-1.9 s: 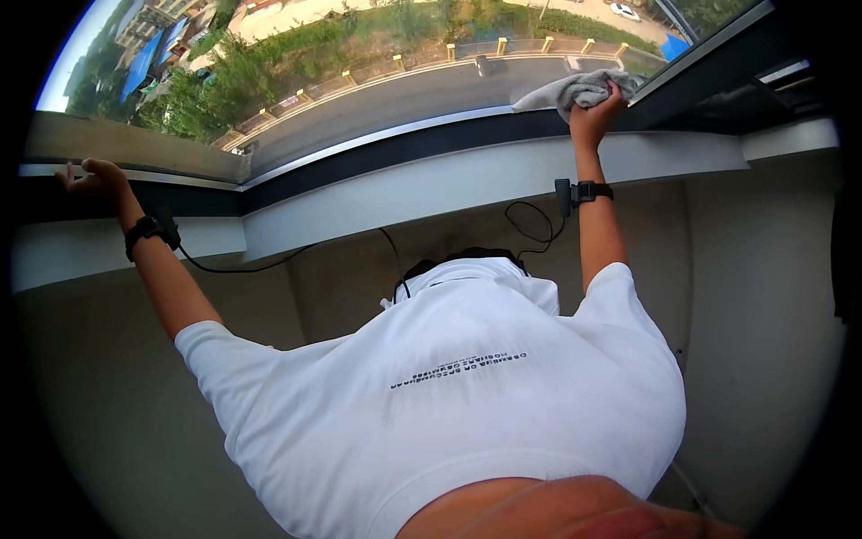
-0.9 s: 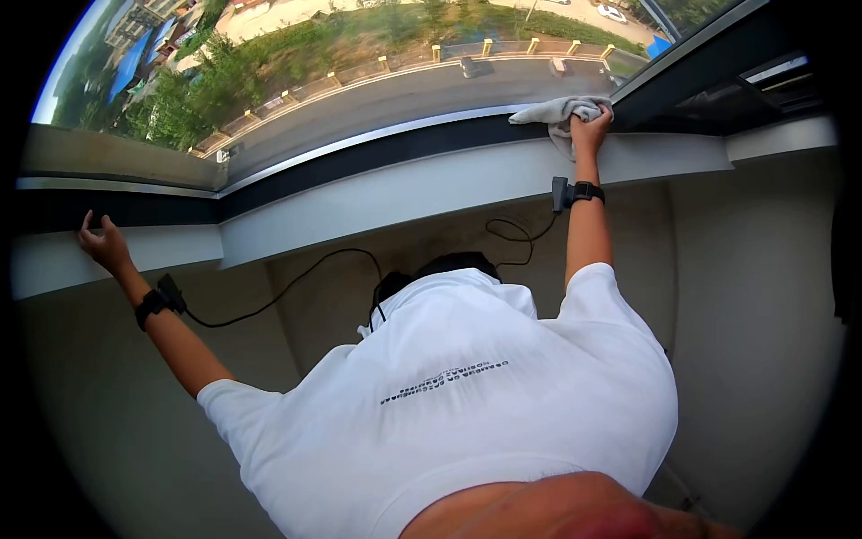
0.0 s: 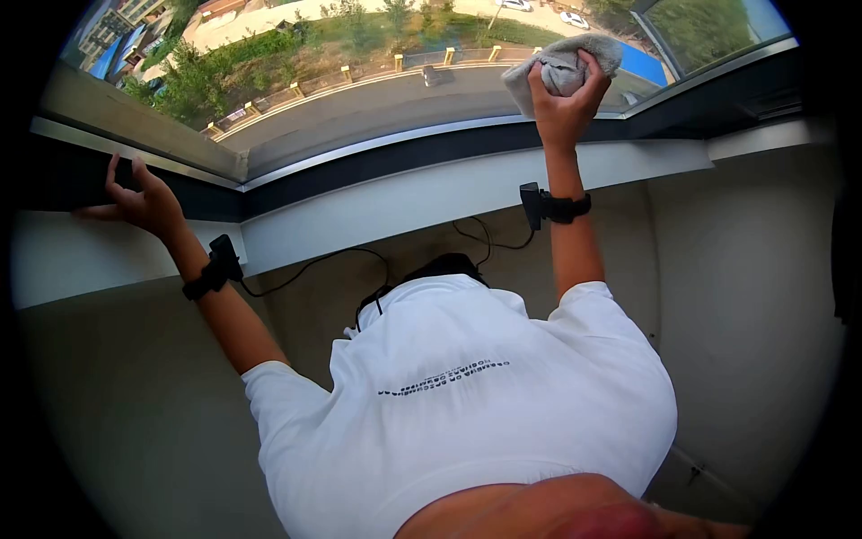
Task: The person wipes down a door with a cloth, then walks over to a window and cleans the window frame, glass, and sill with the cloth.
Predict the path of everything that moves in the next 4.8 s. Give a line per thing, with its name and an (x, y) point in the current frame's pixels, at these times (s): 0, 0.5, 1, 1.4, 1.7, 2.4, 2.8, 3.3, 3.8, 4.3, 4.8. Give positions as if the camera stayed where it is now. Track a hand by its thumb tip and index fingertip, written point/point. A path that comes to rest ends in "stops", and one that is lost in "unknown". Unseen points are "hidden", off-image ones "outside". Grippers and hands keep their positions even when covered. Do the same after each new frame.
light gray cleaning cloth: (562, 71) (374, 140) outside (302, 129) (320, 158) (209, 110) (265, 188) (189, 156) (206, 155) (203, 52) outside
right hand: (536, 67)/(578, 55) (364, 158)/(375, 124) outside (300, 156)/(288, 160) (327, 179)/(322, 177) (217, 118)/(181, 113) (286, 214)/(269, 198) (284, 210)/(253, 158) (270, 203)/(252, 166) (258, 172)/(249, 123) (475, 68)/(495, 19)

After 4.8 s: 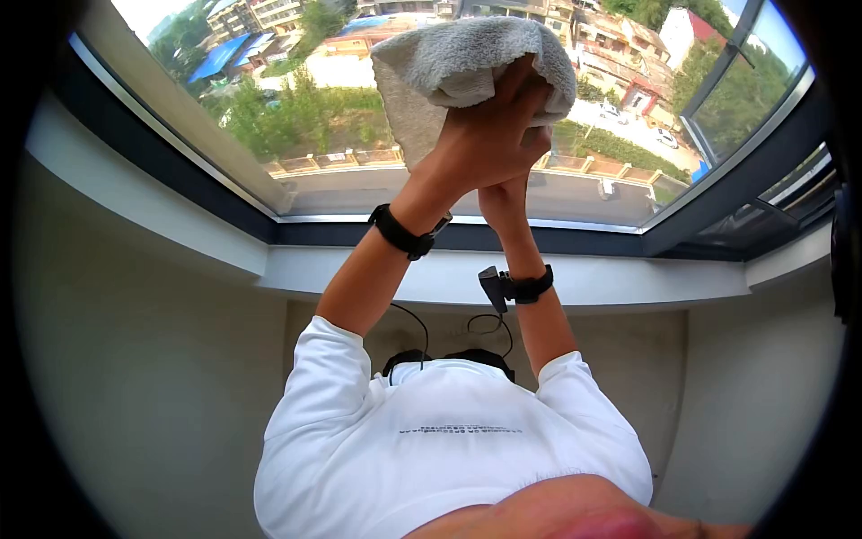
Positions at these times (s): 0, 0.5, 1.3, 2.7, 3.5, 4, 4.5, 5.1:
light gray cleaning cloth: (465, 74) (657, 173) (500, 264) (635, 159) (611, 249) (613, 271) (641, 272) (583, 260)
left hand: (544, 132)/(546, 90) (678, 210)/(684, 177) (474, 309)/(492, 269) (625, 190)/(630, 165) (599, 256)/(608, 245) (603, 272)/(604, 255) (570, 279)/(580, 267) (566, 296)/(571, 261)
right hand: (476, 156)/(490, 124) (630, 212)/(663, 196) (493, 303)/(501, 274) (645, 189)/(671, 165) (629, 270)/(627, 255) (615, 281)/(632, 253) (645, 275)/(652, 264) (571, 270)/(579, 258)

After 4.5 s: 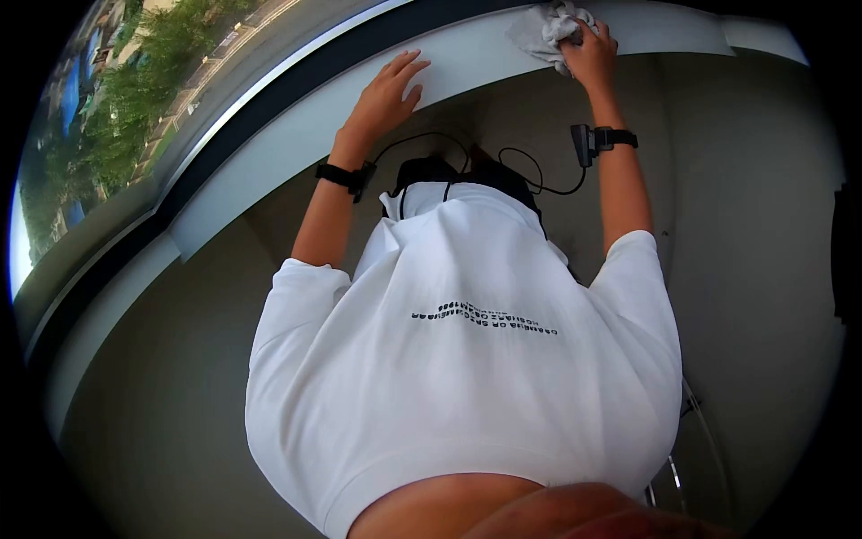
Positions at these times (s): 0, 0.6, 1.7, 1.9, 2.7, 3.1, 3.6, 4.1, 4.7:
light gray cleaning cloth: (554, 34) (432, 51) (424, 38) (422, 45) (442, 72) (442, 58) (434, 56) (441, 53) (434, 52)
left hand: (418, 87)/(428, 64) (426, 110)/(409, 63) (417, 68)/(399, 39) (413, 71)/(413, 52) (428, 78)/(428, 55) (464, 109)/(463, 56) (411, 67)/(448, 47) (437, 90)/(452, 58) (449, 94)/(454, 68)
right hand: (561, 37)/(568, 19) (419, 73)/(426, 50) (439, 58)/(447, 17) (438, 34)/(425, 15) (445, 31)/(448, 28) (474, 18)/(473, 18) (464, 33)/(473, 18) (458, 38)/(472, 15) (433, 36)/(445, 5)

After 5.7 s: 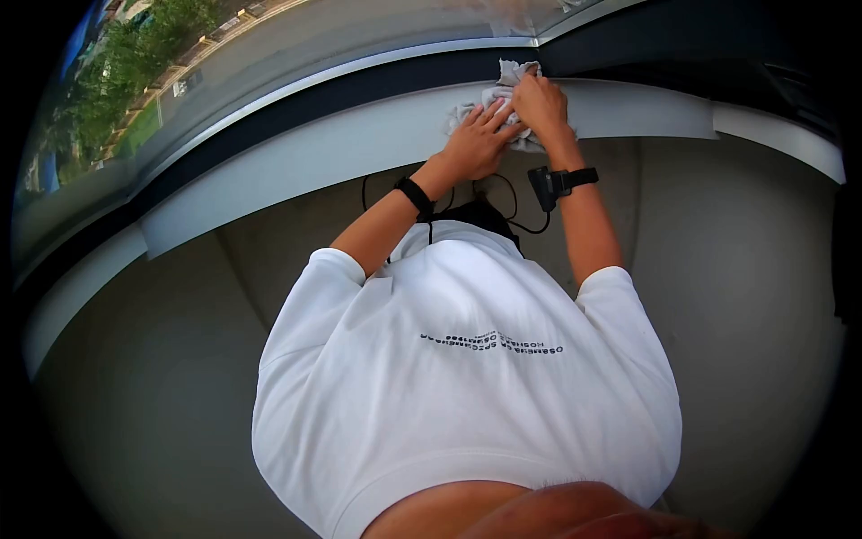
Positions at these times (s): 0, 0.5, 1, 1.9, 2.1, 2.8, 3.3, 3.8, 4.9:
light gray cleaning cloth: (505, 108) (505, 107) (508, 106) (505, 105) (496, 107) (512, 111) (523, 109) (525, 110) (533, 105)
right hand: (522, 86)/(536, 76) (520, 87)/(524, 68) (522, 88)/(529, 68) (522, 84)/(523, 66) (506, 88)/(502, 67) (524, 91)/(525, 77) (538, 90)/(535, 83) (540, 95)/(544, 76) (540, 104)/(543, 92)

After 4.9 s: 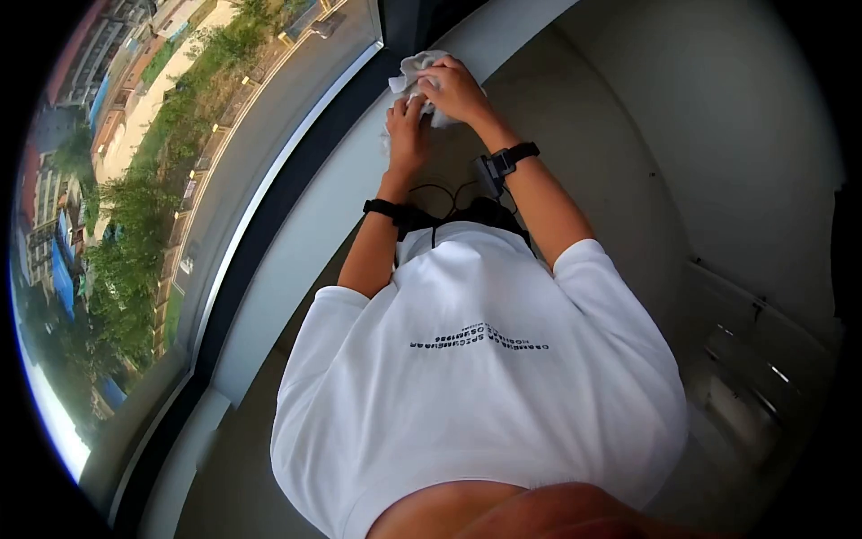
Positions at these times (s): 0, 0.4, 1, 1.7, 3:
light gray cleaning cloth: (419, 89) (486, 126) (613, 171) (678, 202) (756, 285)
left hand: (423, 122)/(426, 96) (460, 115)/(485, 96) (582, 116)/(607, 123) (653, 176)/(672, 180) (754, 267)/(752, 253)
right hand: (422, 84)/(418, 73) (500, 151)/(520, 116) (627, 215)/(623, 220) (672, 200)/(665, 197) (767, 318)/(762, 304)

